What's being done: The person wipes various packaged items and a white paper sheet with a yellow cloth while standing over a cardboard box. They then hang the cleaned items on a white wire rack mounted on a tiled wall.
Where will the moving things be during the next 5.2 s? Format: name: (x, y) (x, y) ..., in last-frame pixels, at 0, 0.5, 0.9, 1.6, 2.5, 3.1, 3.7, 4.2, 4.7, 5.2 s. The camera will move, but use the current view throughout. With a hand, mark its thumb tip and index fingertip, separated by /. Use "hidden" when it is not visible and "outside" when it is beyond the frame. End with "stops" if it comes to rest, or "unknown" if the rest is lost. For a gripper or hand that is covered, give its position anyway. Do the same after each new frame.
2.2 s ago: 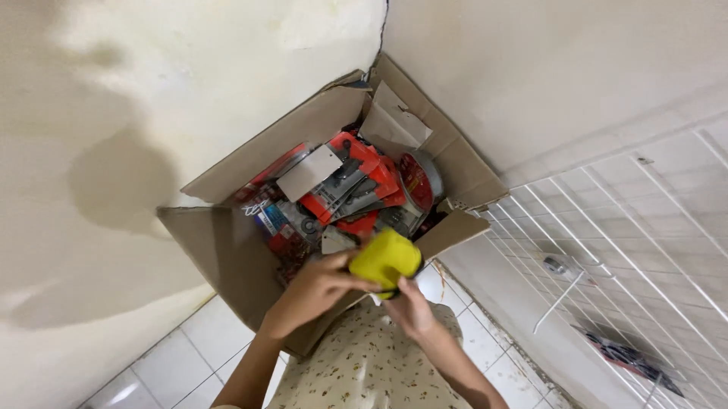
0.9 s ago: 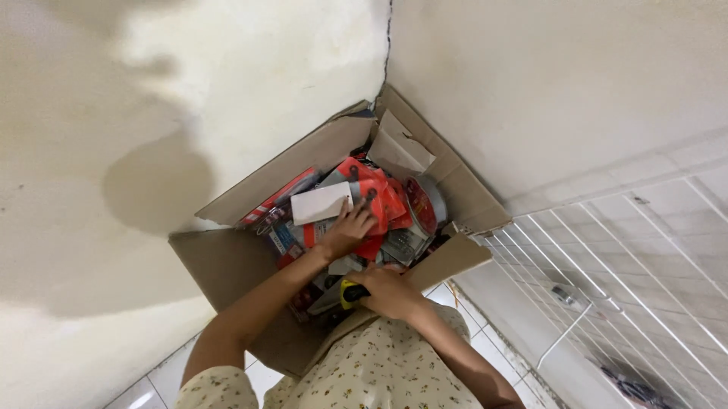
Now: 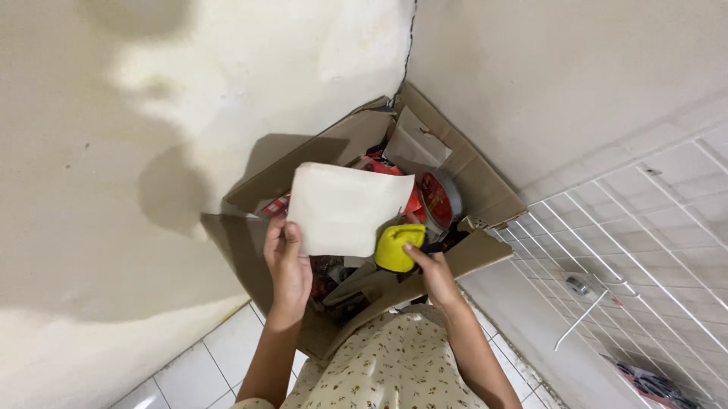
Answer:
yellow cloth with black trim: (398, 247) (447, 244) (517, 336) (414, 257) (462, 223) (432, 203) (407, 200) (365, 202) (348, 216) (323, 242)
red retail package with white card back: (344, 210) (363, 220) (480, 292) (372, 300) (320, 240) (310, 241) (297, 255) (307, 262) (303, 271) (315, 292)
left hand: (291, 225)/(295, 222) (315, 255)/(316, 240) (390, 332)/(411, 271) (360, 328)/(376, 271) (288, 238)/(362, 211) (282, 241)/(352, 212) (285, 250)/(340, 216) (312, 278)/(355, 242) (321, 287)/(352, 245) (322, 280)/(351, 246)
right hand: (401, 248)/(409, 215) (450, 241)/(449, 232) (503, 333)/(513, 309) (405, 265)/(422, 246) (471, 211)/(481, 181) (440, 201)/(440, 191) (408, 209)/(413, 193) (366, 205)/(376, 180) (354, 225)/(357, 199) (338, 247)/(326, 243)

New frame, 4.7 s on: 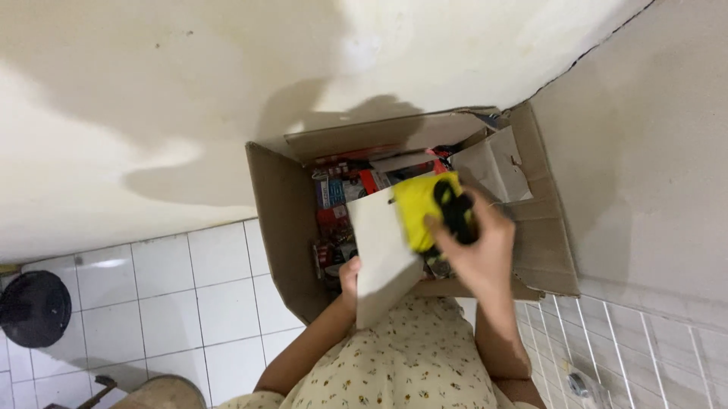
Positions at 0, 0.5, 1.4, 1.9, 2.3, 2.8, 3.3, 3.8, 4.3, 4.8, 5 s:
yellow cloth with black trim: (431, 209) (397, 224) (427, 251) (420, 259) (416, 255) (441, 268) (464, 267) (467, 257) (467, 255) (459, 249) (434, 254)
red retail package with white card back: (384, 252) (386, 274) (325, 228) (329, 231) (322, 234) (347, 236) (353, 236) (338, 232) (356, 227) (363, 231) (367, 232)
left hand: (360, 260)/(401, 232) (361, 253)/(399, 231) (268, 221)/(344, 183) (275, 221)/(343, 177) (266, 231)/(326, 180) (288, 226)/(365, 186) (297, 226)/(373, 193) (285, 226)/(356, 189) (302, 214)/(382, 187) (304, 214)/(378, 190) (329, 229)/(361, 208)
right hand: (433, 221)/(449, 197) (409, 236)/(402, 228) (437, 260)/(429, 246) (429, 261)/(435, 238) (406, 267)/(414, 246) (432, 277)/(438, 260) (463, 263)/(467, 244) (473, 254)/(473, 241) (472, 253)/(476, 245) (449, 252)/(472, 226) (424, 252)/(446, 232)

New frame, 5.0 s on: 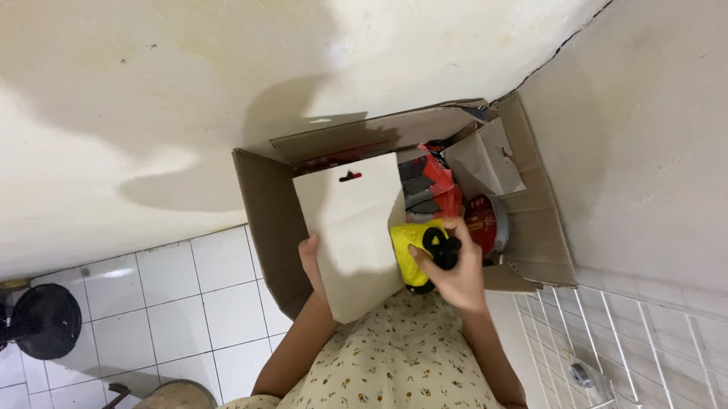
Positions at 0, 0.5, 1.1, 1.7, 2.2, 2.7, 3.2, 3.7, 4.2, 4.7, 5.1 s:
yellow cloth with black trim: (422, 253) (421, 266) (460, 235) (413, 286) (417, 292) (472, 291) (408, 308) stops
red retail package with white card back: (355, 235) (324, 229) (334, 234) (334, 236) (365, 245) (358, 243) (347, 245) stops
left hand: (315, 234)/(349, 211) (277, 234)/(335, 181) (271, 238)/(342, 185) (284, 237)/(343, 191) (314, 237)/(383, 211) (307, 231)/(375, 204) (303, 236)/(360, 207) (304, 236)/(360, 207) (310, 233)/(368, 208) stops
right hand: (412, 252)/(433, 230) (410, 265)/(430, 248) (459, 261)/(473, 236) (403, 278)/(403, 266) (406, 296)/(403, 286) (452, 296)/(462, 265) (413, 309)/(383, 299) (410, 308)/(384, 299) (426, 317)/(386, 299) (423, 317)/(386, 298) (417, 313)/(386, 298)

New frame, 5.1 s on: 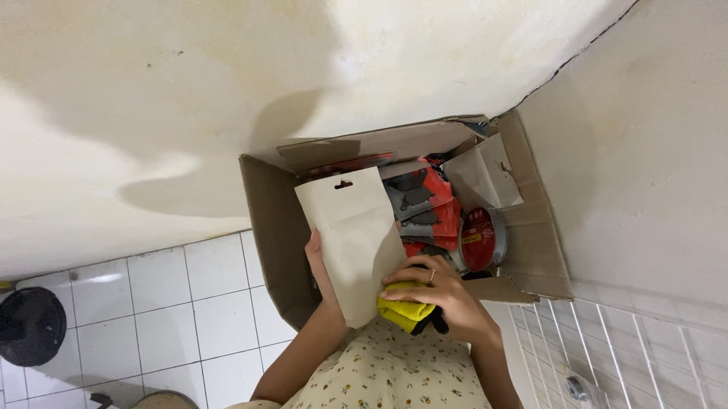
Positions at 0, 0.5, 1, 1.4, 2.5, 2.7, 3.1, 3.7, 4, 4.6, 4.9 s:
yellow cloth with black trim: (407, 306) (405, 307) (412, 300) (422, 291) (418, 294) (416, 296) (399, 295) (448, 316) (433, 290) (431, 274) (426, 267)
red retail package with white card back: (353, 244) (354, 244) (349, 241) (345, 240) (346, 243) (340, 241) (291, 192) (372, 217) stops
left hand: (315, 227)/(372, 207) (315, 227)/(370, 210) (309, 227)/(364, 207) (301, 226)/(363, 203) (305, 234)/(364, 207) (303, 235)/(333, 216) (248, 215)/(265, 205) (331, 197)/(365, 176) (323, 194)/(356, 176) (332, 198)/(366, 188) (334, 198)/(365, 190)
right hand: (414, 312)/(384, 295) (420, 319)/(384, 295) (418, 313)/(392, 293) (425, 296)/(403, 284) (421, 294)/(400, 282) (419, 294)/(401, 283) (404, 317)/(400, 275) (461, 310)/(472, 298) (438, 280)/(453, 266) (414, 271)/(438, 241) (413, 266)/(425, 247)

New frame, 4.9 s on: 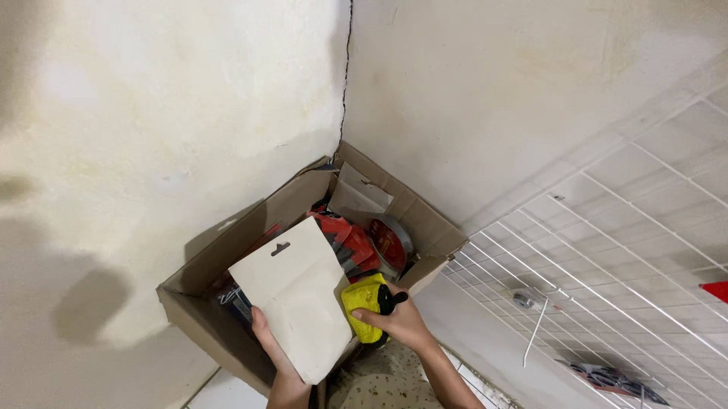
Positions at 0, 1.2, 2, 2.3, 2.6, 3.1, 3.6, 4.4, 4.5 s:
yellow cloth with black trim: (367, 307) (365, 303) (376, 309) (334, 362) (351, 317) (347, 316) (345, 317) (321, 345) (350, 296)
red retail package with white card back: (296, 299) (296, 291) (296, 292) (302, 285) (293, 297) (289, 298) (286, 299) (297, 297) (296, 299)
left hand: (254, 311)/(283, 282) (259, 298)/(283, 273) (258, 305)/(287, 267) (263, 307)/(302, 276) (259, 311)/(286, 275) (257, 308)/(280, 276) (255, 310)/(276, 277) (255, 313)/(290, 283) (254, 316)/(288, 281)
right hand: (355, 314)/(358, 291) (353, 309)/(358, 290) (365, 308)/(370, 292) (332, 370)/(335, 339) (340, 329)/(345, 301) (337, 322)/(346, 294) (335, 322)/(343, 298) (322, 351)/(322, 328) (350, 308)/(348, 286)

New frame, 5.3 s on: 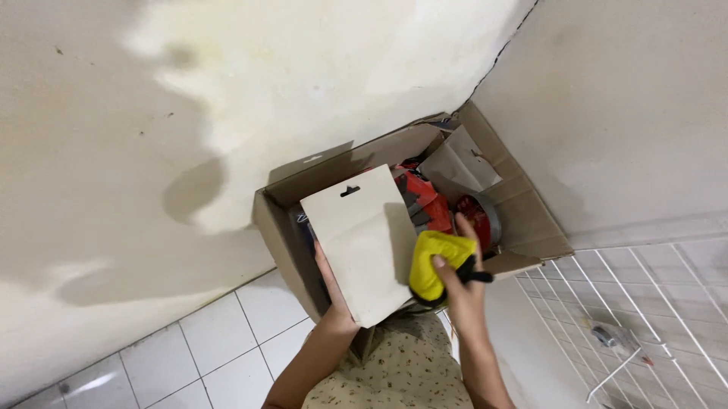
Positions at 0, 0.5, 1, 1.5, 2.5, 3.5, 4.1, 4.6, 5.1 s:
yellow cloth with black trim: (442, 265) (429, 250) (398, 244) (366, 272) (372, 254) (415, 300) (431, 236) (372, 283) (423, 232)
red retail package with white card back: (362, 244) (360, 246) (371, 255) (372, 253) (379, 294) (343, 267) (362, 270) (371, 247) (368, 275)
left hand: (318, 243)/(359, 221) (319, 246)/(365, 223) (340, 261)/(379, 241) (330, 270)/(375, 243) (363, 283)/(390, 254) (309, 285)/(353, 222) (333, 286)/(368, 252) (355, 304)/(376, 257) (356, 304)/(377, 250)
right hand: (434, 261)/(454, 223) (425, 259)/(426, 244) (402, 255)/(402, 238) (378, 272)/(371, 269) (377, 264)/(373, 249) (423, 309)/(416, 303) (442, 235)/(450, 231) (384, 283)/(389, 249) (424, 239)/(443, 212)

